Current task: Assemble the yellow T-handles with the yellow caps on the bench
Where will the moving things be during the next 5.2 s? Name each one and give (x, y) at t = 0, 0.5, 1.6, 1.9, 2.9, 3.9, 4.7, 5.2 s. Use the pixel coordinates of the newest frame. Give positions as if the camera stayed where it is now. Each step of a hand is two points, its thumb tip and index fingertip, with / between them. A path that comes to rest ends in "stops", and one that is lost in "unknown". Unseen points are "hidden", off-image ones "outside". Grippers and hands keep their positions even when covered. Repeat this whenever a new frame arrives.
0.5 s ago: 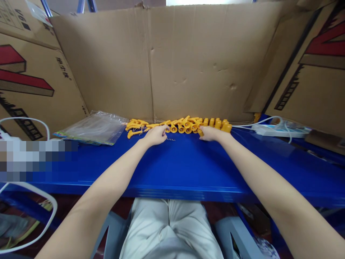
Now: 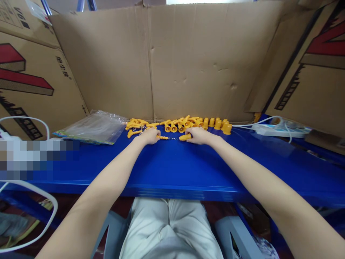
left hand: (158, 137)/(159, 138) (165, 137)/(166, 136) (164, 139)/(164, 137) (167, 139)/(164, 137) (169, 139)/(163, 136) (170, 141)/(164, 136) stops
right hand: (188, 141)/(186, 137) (181, 139)/(179, 136) (180, 131)/(182, 136) (180, 132)/(184, 141) (180, 136)/(185, 140) (179, 141)/(178, 137) (179, 141)/(181, 135) (178, 136)/(181, 138)

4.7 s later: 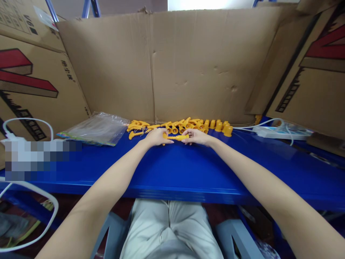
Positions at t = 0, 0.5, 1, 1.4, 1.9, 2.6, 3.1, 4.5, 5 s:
yellow T-handle corkscrew: (166, 137) (166, 137) (166, 136) (166, 137) (166, 137) (176, 116) (176, 116) hidden hidden
yellow bell-shaped cap: (183, 137) (181, 137) (181, 137) (182, 138) (182, 138) (191, 115) (184, 121) hidden hidden
left hand: (173, 142)/(167, 137) (173, 142)/(167, 137) (173, 142)/(166, 137) (173, 141)/(167, 137) (172, 141)/(166, 137) (166, 129)/(163, 122) (163, 138)/(159, 132) (163, 139)/(160, 134) (155, 137)/(156, 136)
right hand: (180, 142)/(182, 137) (179, 137)/(182, 140) (180, 139)/(182, 138) (180, 136)/(181, 139) (182, 131)/(181, 136) (191, 114)/(193, 112) (182, 124)/(176, 121) (220, 134)/(225, 133) unknown

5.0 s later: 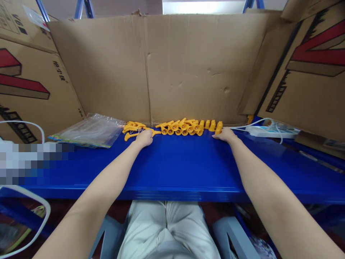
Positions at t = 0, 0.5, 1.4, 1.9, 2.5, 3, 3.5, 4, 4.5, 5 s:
yellow T-handle corkscrew: (146, 133) (144, 126) (155, 138) (160, 139) (160, 140) (161, 139) stops
left hand: (150, 138)/(152, 137) (148, 125)/(149, 124) (155, 142)/(154, 139) (158, 142)/(161, 140) (159, 142)/(160, 141) (160, 142)/(161, 141) (161, 141)/(161, 140) (162, 141)/(161, 139) (163, 141)/(160, 138) (165, 141)/(159, 138)

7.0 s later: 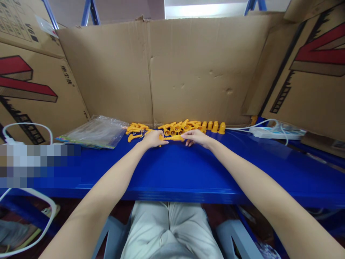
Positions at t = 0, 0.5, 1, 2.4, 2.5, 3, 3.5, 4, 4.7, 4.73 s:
yellow T-handle corkscrew: (163, 138) (169, 127) (168, 113) hidden hidden hidden hidden hidden hidden hidden
yellow bell-shaped cap: (178, 138) (183, 122) (172, 122) hidden hidden hidden hidden hidden hidden hidden
yellow T-handle corkscrew: (133, 137) (133, 137) (133, 137) (133, 137) (133, 137) (133, 137) (133, 137) (136, 128) (152, 135) (152, 135)
yellow bell-shaped cap: hidden hidden hidden (204, 124) (204, 125) (209, 134) (211, 134) stops
left hand: (168, 143)/(163, 139) (169, 140)/(164, 123) (166, 142)/(165, 139) (165, 143)/(164, 142) (166, 143)/(164, 142) (163, 141)/(163, 140) (141, 140)/(144, 137) (139, 124)/(139, 124) (155, 133)/(154, 133) (155, 134)/(154, 135)
right hand: (181, 137)/(181, 138) (183, 120)/(186, 116) (173, 125)/(165, 120) (206, 130)/(199, 125) (206, 129)/(201, 125) (208, 135)/(207, 133) (210, 138)/(208, 135) stops

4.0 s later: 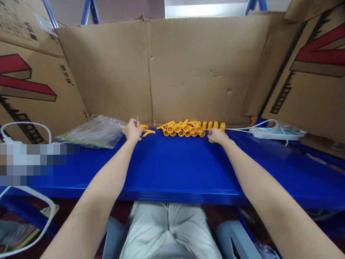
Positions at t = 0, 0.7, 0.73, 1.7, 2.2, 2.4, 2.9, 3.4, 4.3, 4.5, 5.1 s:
yellow T-handle corkscrew: (136, 127) (151, 135) (151, 135) (152, 126) (157, 132) (158, 133) (161, 136) (162, 140) stops
yellow bell-shaped cap: (211, 135) (212, 135) (212, 135) (211, 122) (204, 122) (194, 126) (183, 137) (182, 139) (179, 140) (179, 140) (177, 138)
left hand: (138, 123)/(139, 124) (154, 132)/(153, 133) (154, 134)/(153, 134) (156, 125)/(156, 126) (158, 135)/(158, 130) (159, 137)/(158, 131) (161, 140)/(160, 135) (161, 143)/(162, 139) stops
right hand: (209, 137)/(208, 135) (207, 138)/(210, 134) (207, 139)/(210, 135) (212, 126)/(213, 122) (206, 125)/(203, 120) (196, 128)/(191, 124) (183, 139)/(180, 136) (183, 142)/(178, 138) (180, 142)/(174, 138) (179, 143)/(174, 138) (178, 135)/(180, 141)

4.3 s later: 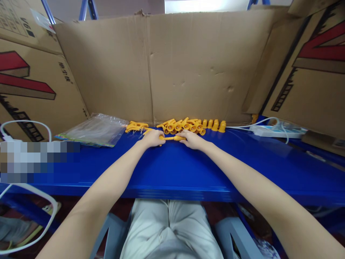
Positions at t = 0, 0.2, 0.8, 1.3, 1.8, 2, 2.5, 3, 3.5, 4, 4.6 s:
right hand: (180, 141)/(175, 136) (180, 141)/(174, 136) (178, 134)/(180, 139) (179, 132)/(182, 140) (178, 136)/(178, 136) (177, 136)/(178, 137) (177, 137)/(179, 140) (177, 135)/(181, 142) (177, 136)/(180, 140) (175, 141)/(173, 138) (175, 141)/(175, 137)

